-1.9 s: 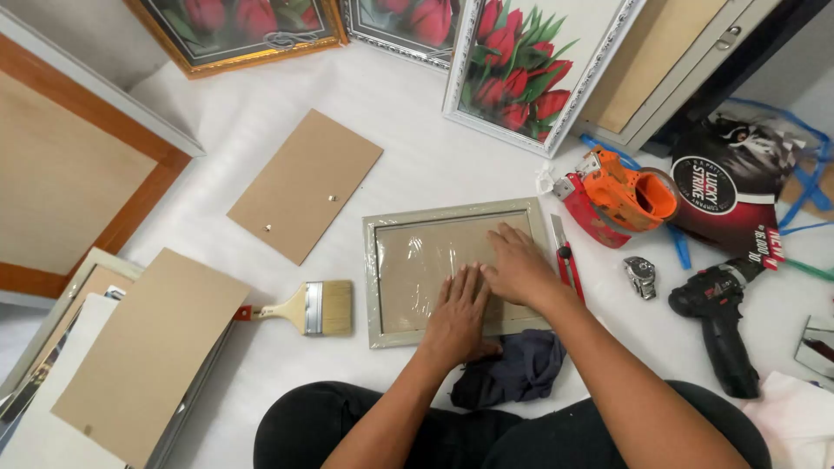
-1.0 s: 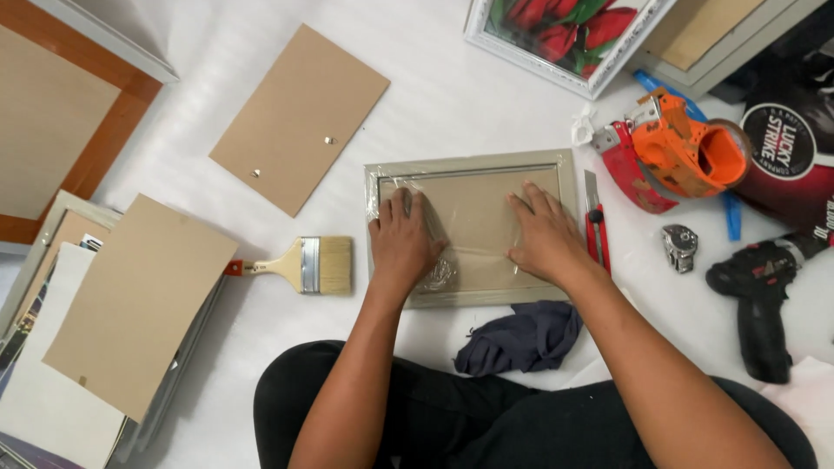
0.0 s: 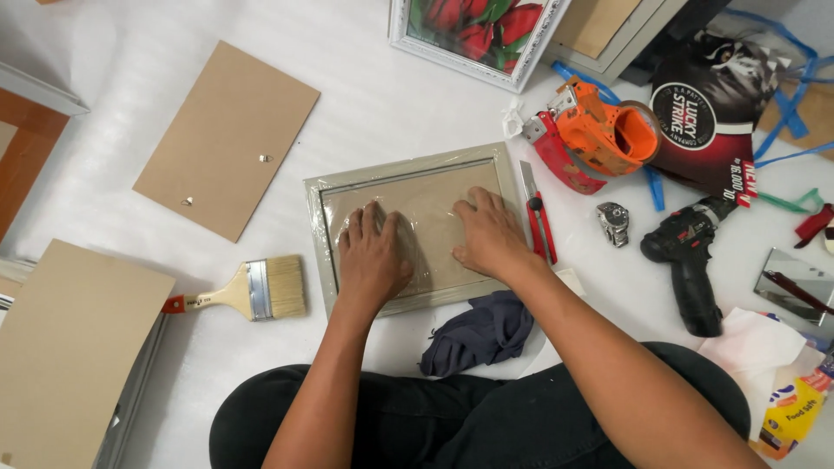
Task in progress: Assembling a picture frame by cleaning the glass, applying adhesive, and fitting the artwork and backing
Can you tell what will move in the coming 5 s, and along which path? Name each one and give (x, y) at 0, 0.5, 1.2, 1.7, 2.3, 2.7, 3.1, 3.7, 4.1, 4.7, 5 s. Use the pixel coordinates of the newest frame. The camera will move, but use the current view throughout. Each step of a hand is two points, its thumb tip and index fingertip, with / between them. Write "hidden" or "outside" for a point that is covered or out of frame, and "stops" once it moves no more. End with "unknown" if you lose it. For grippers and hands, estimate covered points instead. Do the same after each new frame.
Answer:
tan cardboard insert sheet: (417, 232) (417, 232) (417, 232) (417, 232) (417, 232) (417, 232) (417, 237) (420, 234) (417, 237) (459, 222) (440, 202)
clear plastic film: (420, 234) (419, 242) (419, 240) (417, 231) (413, 215) (394, 125) stops
left hand: (402, 264)/(394, 216) (412, 241)/(383, 211) (425, 246)/(373, 196) (443, 288)/(422, 260) (476, 285)/(448, 296) (420, 237)/(382, 177) (381, 297)/(344, 210) (383, 296)/(348, 206) (383, 293)/(348, 205) (368, 255)/(316, 210) (342, 232)/(348, 216)
right hand: (458, 251)/(458, 207) (448, 238)/(469, 181) (450, 238)/(468, 183) (463, 262)/(467, 260) (452, 204)/(456, 205) (461, 206)/(464, 146) (476, 269)/(475, 182) (475, 266)/(471, 179) (440, 251)/(458, 182) (509, 205)/(505, 129) (521, 174)/(501, 126)

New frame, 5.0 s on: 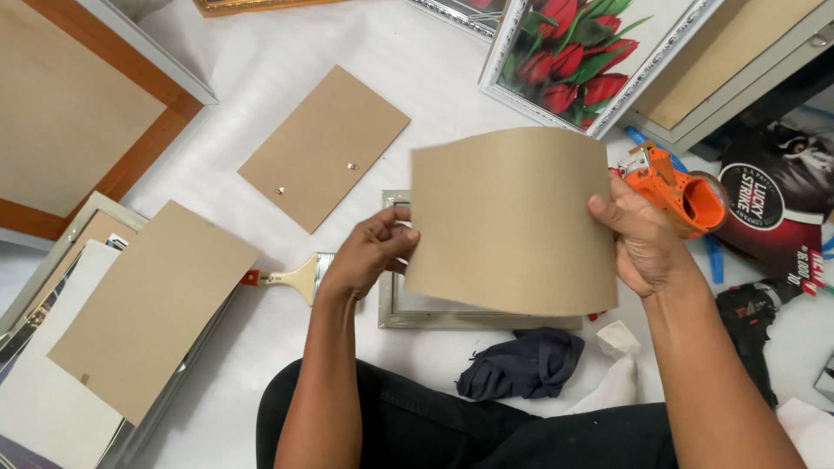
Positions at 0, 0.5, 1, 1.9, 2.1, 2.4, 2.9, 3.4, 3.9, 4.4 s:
tan cardboard insert sheet: (511, 221) (306, 158) (327, 166) stops
wide paintbrush with orange tip: (302, 279) (302, 279) (332, 272) (444, 269) (464, 238) (445, 256) (436, 270) (566, 260) (529, 249) (399, 216)
left hand: (417, 234)/(422, 222) (287, 219)/(254, 218) (333, 275)/(327, 255) (477, 255)/(490, 280) (452, 238)/(453, 229) (403, 225)/(400, 214) (336, 212)/(326, 197) (389, 237)/(375, 229) (385, 245)/(366, 229) (387, 243)/(367, 229)
right hand: (594, 205)/(575, 165) (587, 255)/(601, 247) (575, 244)/(592, 230) (470, 332)/(468, 293) (491, 283)/(481, 285) (523, 277)/(491, 235) (451, 278)/(451, 258) (576, 257)/(573, 246) (549, 255)/(543, 236) (421, 221)/(414, 208)

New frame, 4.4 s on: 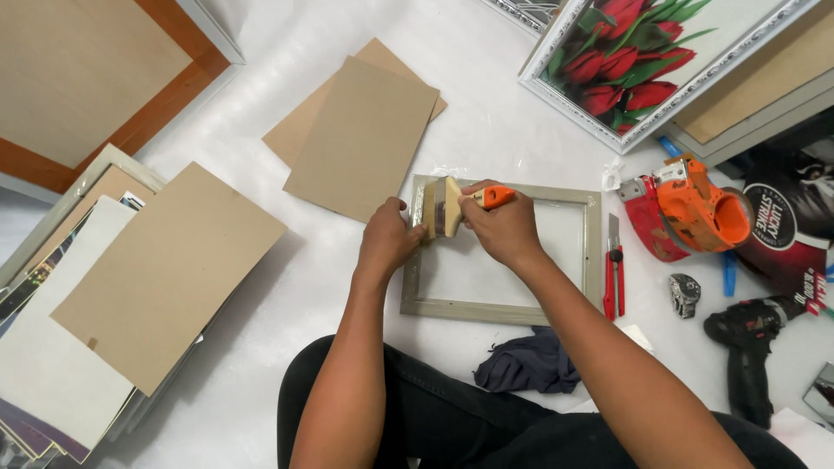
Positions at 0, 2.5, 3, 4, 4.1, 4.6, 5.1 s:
wide paintbrush with orange tip: (455, 206) (566, 258) (631, 231) (507, 272) (501, 270) (446, 234) (608, 245)
right hand: (468, 213)/(462, 199) (576, 261)/(568, 245) (632, 238)/(625, 223) (513, 286)/(509, 279) (509, 280)/(503, 271) (450, 239)/(446, 232) (611, 254)/(607, 238)

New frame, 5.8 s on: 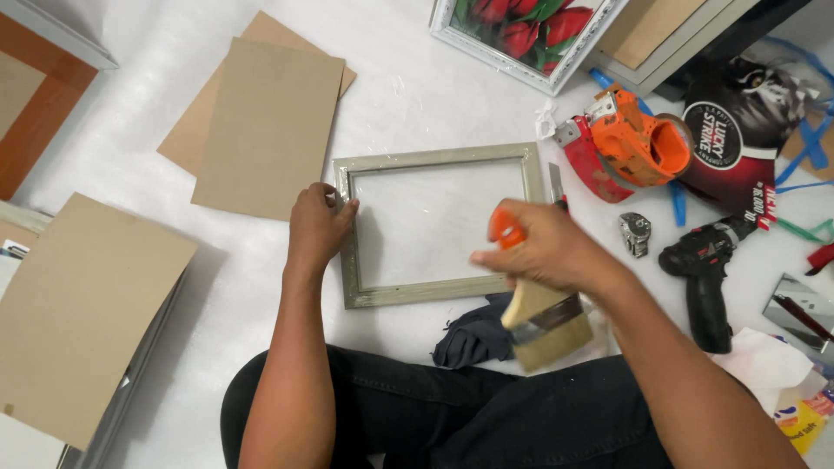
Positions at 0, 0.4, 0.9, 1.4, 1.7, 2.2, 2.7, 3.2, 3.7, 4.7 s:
wide paintbrush with orange tip: (537, 309) (509, 336) (428, 264) (306, 280) (310, 281) stops
dark blue cloth: (472, 335) (472, 335) (472, 335) (472, 335) (491, 332) (498, 350) (453, 249) (458, 236) (439, 252) (441, 237)
left hand: (355, 203)/(330, 194) (464, 282)/(452, 291) (373, 212)/(375, 226) (298, 209)/(293, 212) (305, 217)/(281, 225) (396, 233)/(392, 231) (430, 241)/(428, 254) (430, 274)/(449, 252) (425, 268)/(441, 265) (439, 234)/(441, 225)
right hand: (485, 260)/(494, 248) (442, 307)/(477, 284) (457, 260)/(446, 232) (470, 308)/(477, 311) (482, 338)/(470, 315) (484, 338)/(487, 334) (472, 232)/(465, 223) (481, 207)/(482, 195) (469, 233)/(464, 195) (458, 221)/(460, 220)

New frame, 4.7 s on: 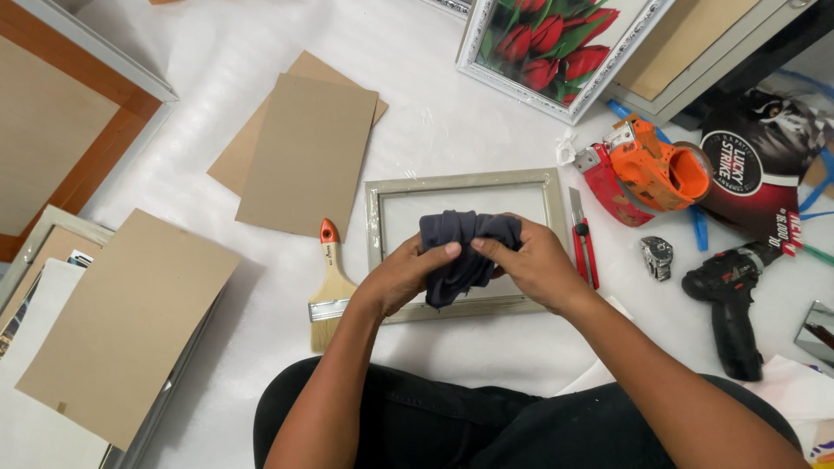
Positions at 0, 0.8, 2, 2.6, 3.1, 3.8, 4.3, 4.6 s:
dark blue cloth: (465, 253) (497, 243) (395, 287) (409, 255) (441, 207) (475, 214) (499, 280) (507, 206)
left hand: (458, 254)/(459, 246) (388, 233)/(366, 227) (385, 244)/(368, 213) (389, 247)/(363, 208) (431, 255)/(428, 229) (435, 262)/(428, 233) stops
right hand: (476, 242)/(479, 241) (508, 261)/(517, 231) (421, 291)/(410, 277) (433, 257)/(420, 245) (465, 211)/(451, 199) (493, 217)/(482, 203) (519, 275)/(502, 260) (525, 204)/(516, 190)

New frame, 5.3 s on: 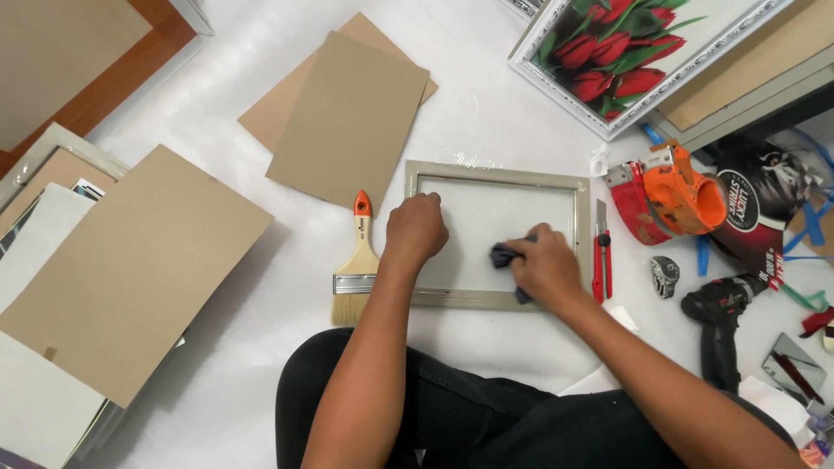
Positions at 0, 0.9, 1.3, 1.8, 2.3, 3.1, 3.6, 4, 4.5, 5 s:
dark blue cloth: (509, 262) (472, 236) (483, 221) (494, 248) (475, 267) (515, 221) (541, 293) (528, 391) stops
left hand: (427, 229)/(432, 210) (418, 216)/(427, 195) (408, 218)/(407, 202) (422, 216)/(403, 198) (413, 219)/(398, 199) (410, 221)/(397, 199) (410, 207)/(391, 198) (374, 206)/(360, 219) (352, 191)/(316, 200) (345, 196)/(321, 200)
right hand: (516, 264)/(509, 249) (482, 227)/(484, 216) (496, 214)/(489, 199) (513, 233)/(513, 223) (482, 258)/(475, 238) (522, 214)/(520, 201) (538, 277)/(535, 268) (519, 372)/(522, 357) (504, 352)/(503, 328) (509, 346)/(509, 323)

